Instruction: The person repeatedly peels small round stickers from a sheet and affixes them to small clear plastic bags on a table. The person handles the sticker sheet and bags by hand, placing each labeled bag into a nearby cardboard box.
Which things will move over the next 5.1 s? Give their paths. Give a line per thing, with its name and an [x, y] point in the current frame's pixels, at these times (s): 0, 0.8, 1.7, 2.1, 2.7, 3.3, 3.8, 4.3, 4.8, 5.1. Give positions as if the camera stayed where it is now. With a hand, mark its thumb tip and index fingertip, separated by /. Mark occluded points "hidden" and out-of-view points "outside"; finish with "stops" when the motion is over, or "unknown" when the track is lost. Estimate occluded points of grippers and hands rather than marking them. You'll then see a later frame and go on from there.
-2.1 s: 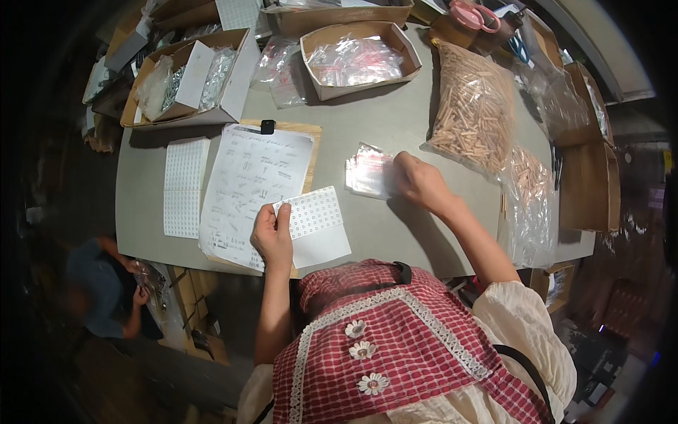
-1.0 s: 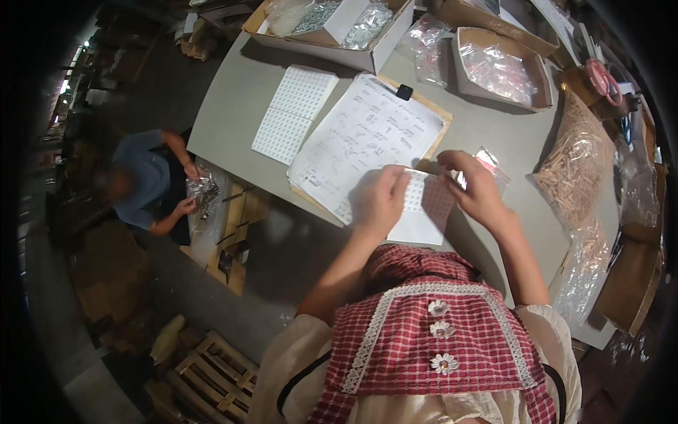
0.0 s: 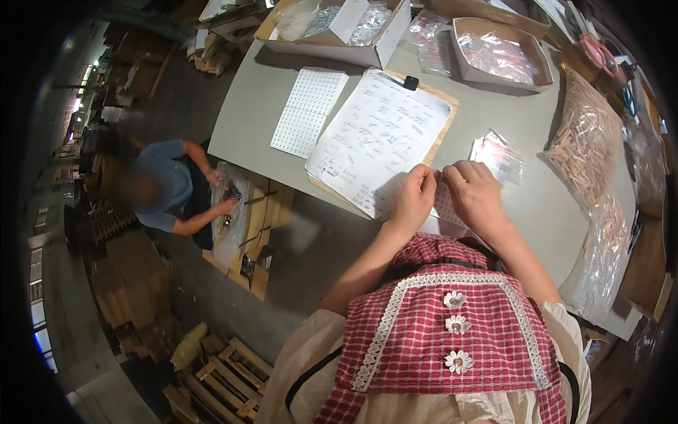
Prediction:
small clear zip bag: hidden [515, 167] [520, 179] [522, 183] [525, 177] hidden hidden hidden hidden hidden
left hand: [434, 173]/[433, 180] [423, 170]/[418, 177] [421, 174]/[418, 179] [420, 173]/[416, 178] [419, 171]/[416, 175] [421, 174]/[419, 175] [428, 177]/[433, 184] [443, 169]/[441, 180] [443, 172]/[441, 183] [431, 165]/[433, 175]
right hand: [453, 186]/[449, 173] [525, 173]/[524, 174] [523, 95]/[521, 87] [521, 204]/[523, 185] [527, 185]/[533, 176] [503, 98]/[503, 90] [442, 189]/[447, 182] [472, 188]/[479, 173] [535, 194]/[539, 191] [533, 193]/[547, 186]

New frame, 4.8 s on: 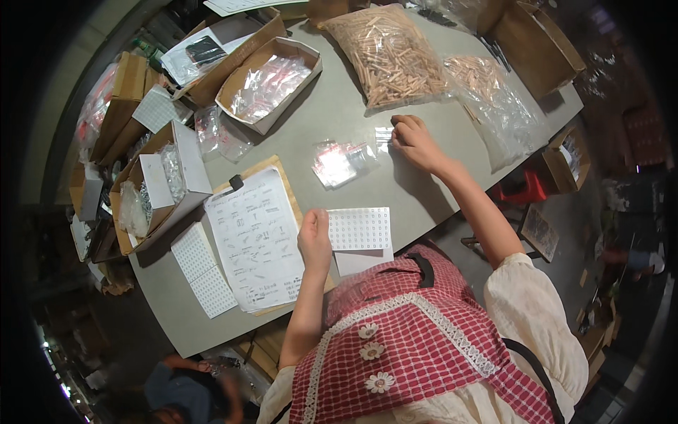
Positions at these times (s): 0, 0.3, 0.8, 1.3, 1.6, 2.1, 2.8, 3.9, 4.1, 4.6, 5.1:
white sticker sheet: [359, 238] [350, 237] [315, 224] [332, 230] [344, 232] [351, 233] [347, 231] [350, 231] [350, 238] [349, 238] [350, 232]
small clear zip bag: hidden hidden hidden hidden hidden hidden [360, 158] [418, 117] stops
left hand: [320, 212]/[329, 218] [307, 218]/[317, 221] [268, 214]/[278, 215] [303, 218]/[307, 210] [328, 216]/[325, 212] [336, 216]/[333, 211] [327, 215]/[326, 213] [329, 215]/[328, 211] [331, 219]/[327, 214] stops
right hand: [395, 140]/[396, 134] [396, 138]/[399, 121] [304, 88]/[304, 85] [340, 206]/[340, 197] [357, 205]/[353, 196] [370, 206]/[363, 198] [371, 152]/[372, 144] [374, 168]/[374, 159] [362, 206]/[359, 196] [366, 196]/[364, 190] [378, 144]/[379, 131]

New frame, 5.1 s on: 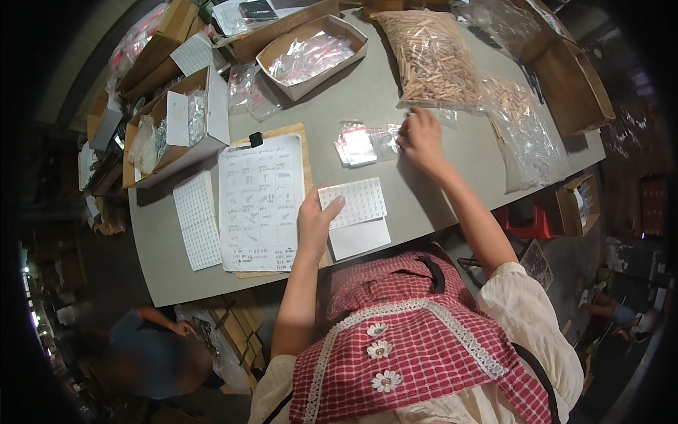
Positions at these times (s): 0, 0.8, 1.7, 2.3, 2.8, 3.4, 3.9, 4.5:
white sticker sheet: [356, 215] [371, 226] [370, 228] [368, 230] [360, 229] [364, 225] stops
left hand: [342, 199]/[339, 189] [361, 205]/[356, 199] [353, 206]/[353, 202] [352, 200]/[349, 199] [347, 198]/[348, 195] stops
right hand: [403, 139]/[407, 127] [388, 205]/[387, 192] [390, 206]/[389, 209] [383, 202]/[381, 192] [383, 218]/[370, 210] [395, 144]/[399, 140] [387, 140]/[387, 134] [382, 139]/[375, 127]

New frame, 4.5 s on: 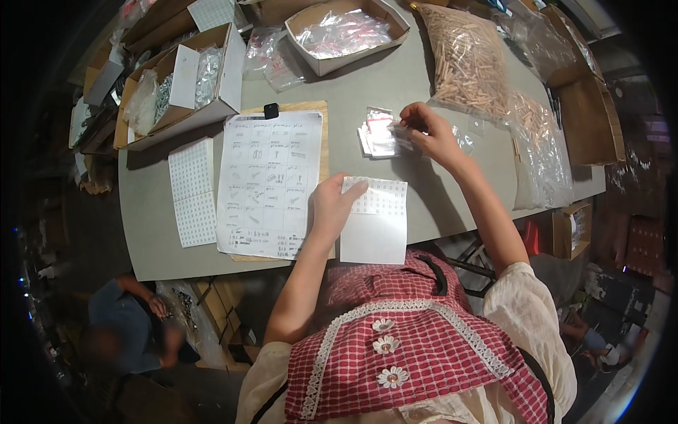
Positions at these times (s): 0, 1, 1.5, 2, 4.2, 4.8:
small clear zip bag: [403, 132] [409, 130] [424, 132] [424, 132] hidden hidden
right hand: [408, 134]/[403, 120] [414, 130]/[423, 122] [408, 189]/[409, 181] [402, 192]/[405, 183] [385, 184]/[381, 173] [390, 161]/[388, 153]

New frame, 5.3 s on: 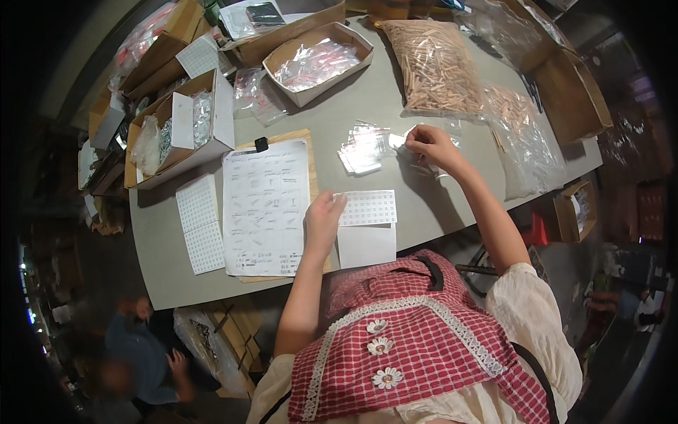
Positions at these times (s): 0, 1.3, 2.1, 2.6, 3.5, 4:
white sticker sheet: [367, 225] [397, 235] [370, 210] [380, 211] [373, 212] [371, 211]
left hand: [343, 197]/[346, 198] [390, 203]/[394, 194] [337, 192]/[339, 182] [352, 182]/[349, 185] [344, 186]/[344, 191] [340, 187]/[340, 192]
right hand: [408, 143]/[410, 146] [408, 186]/[408, 182] [385, 141]/[387, 133] [375, 180]/[371, 171] [377, 144]/[376, 141] [394, 146]/[401, 142]

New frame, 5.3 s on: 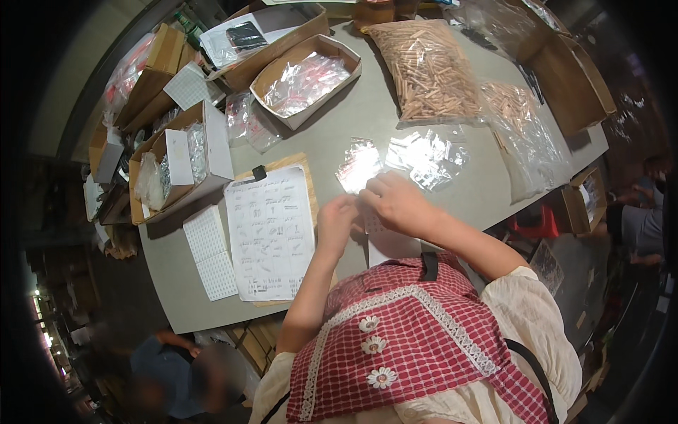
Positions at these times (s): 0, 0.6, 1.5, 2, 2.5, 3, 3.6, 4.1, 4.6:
white sticker sheet: [391, 235] [385, 229] [397, 227] [423, 231] [423, 231] [423, 231] [423, 231] [297, 210] [319, 228]
bunch of labeled clear bags: [427, 157] [427, 157] [429, 154] [435, 159] [435, 159] [446, 160] [427, 173] [417, 162] [297, 83]
left hand: [356, 205]/[364, 204] [348, 202]/[352, 207] [372, 206]/[372, 207] [398, 214]/[398, 207] [395, 219]/[395, 213] [384, 214]/[383, 212] [390, 220]/[388, 217] [271, 245]/[271, 229] [282, 251]/[288, 234]
right hand: [378, 211]/[368, 198] [374, 161]/[377, 157] [411, 179]/[428, 171] [419, 176]/[419, 165] [405, 172]/[413, 164] [432, 147]/[442, 137] [402, 181]/[405, 147] [412, 158]/[422, 153] [294, 90]/[296, 75]

